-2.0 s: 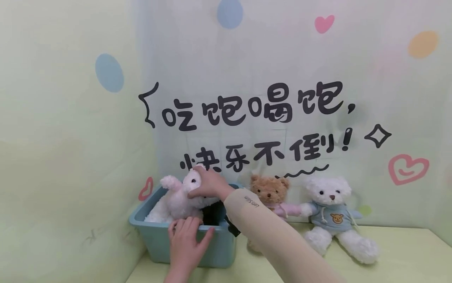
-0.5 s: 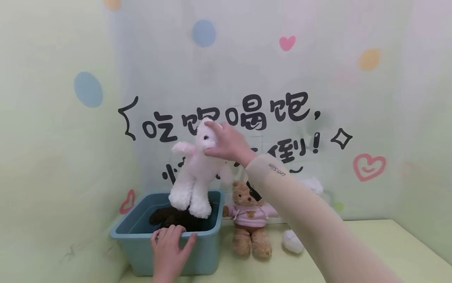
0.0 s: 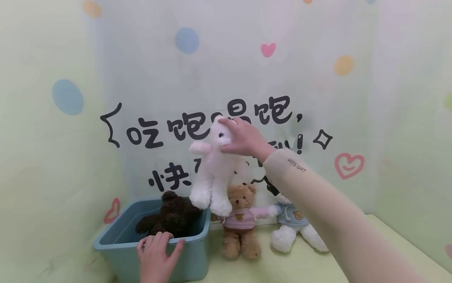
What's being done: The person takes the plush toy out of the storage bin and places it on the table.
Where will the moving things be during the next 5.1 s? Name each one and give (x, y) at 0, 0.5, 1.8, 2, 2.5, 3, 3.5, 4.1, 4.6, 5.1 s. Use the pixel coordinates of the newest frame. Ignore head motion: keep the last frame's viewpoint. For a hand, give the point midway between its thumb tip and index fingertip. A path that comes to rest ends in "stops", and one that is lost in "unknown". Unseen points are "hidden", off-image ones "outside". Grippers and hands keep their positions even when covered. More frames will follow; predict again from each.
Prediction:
pale pink teddy bear: (220, 164) (246, 173) (301, 192) (301, 194) (307, 201) (311, 205) (318, 215) (319, 225) (319, 238) (317, 250)
right hand: (214, 135) (238, 145) (288, 160) (289, 162) (292, 171) (297, 171) (303, 184) (302, 195) (299, 211) (301, 232)

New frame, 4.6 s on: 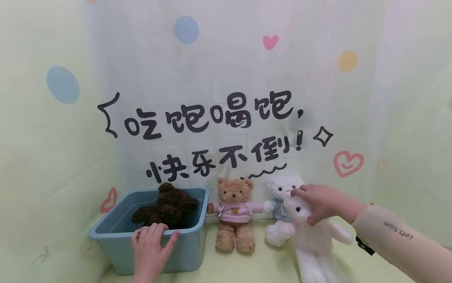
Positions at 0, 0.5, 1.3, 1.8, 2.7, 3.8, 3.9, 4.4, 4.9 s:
pale pink teddy bear: (313, 236) (311, 247) (313, 250) (308, 242) (308, 241) (295, 238) stops
left hand: (168, 232) (168, 232) (168, 231) (168, 230) (168, 231) (169, 231) (169, 233) (170, 236) (167, 242)
right hand: (295, 208) (296, 228) (302, 237) (288, 225) (289, 223) (287, 204) (275, 202) (224, 192) (193, 183)

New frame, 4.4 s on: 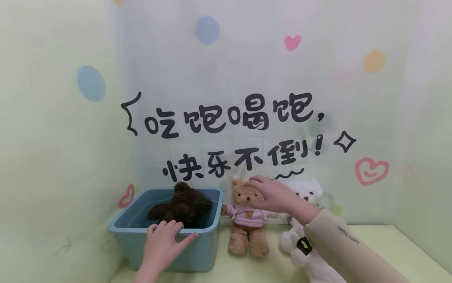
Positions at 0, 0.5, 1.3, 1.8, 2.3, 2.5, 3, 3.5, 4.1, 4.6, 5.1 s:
dark brown teddy bear: (183, 208) (183, 208) (183, 208) (183, 208) (183, 208) (183, 208) (175, 223) (178, 223) (182, 221) (184, 215) (191, 213)
blue plastic storage bin: (167, 231) (167, 235) (159, 245) stops
left hand: (185, 235) (182, 241) (175, 257) stops
right hand: (240, 195) (208, 184) (198, 192) (178, 189) (183, 199) (182, 202) (179, 209) (179, 210) (182, 208) (182, 198) (191, 194)

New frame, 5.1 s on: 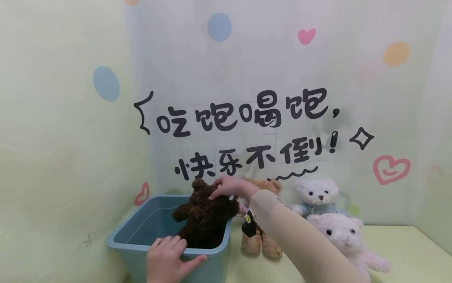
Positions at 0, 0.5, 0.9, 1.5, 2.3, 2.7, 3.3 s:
dark brown teddy bear: (206, 211) (209, 218) (210, 220) (209, 222) (206, 213) (203, 198) (216, 174)
right hand: (204, 192) (199, 192) (193, 206) (193, 211) (188, 188) (188, 172) (205, 146)

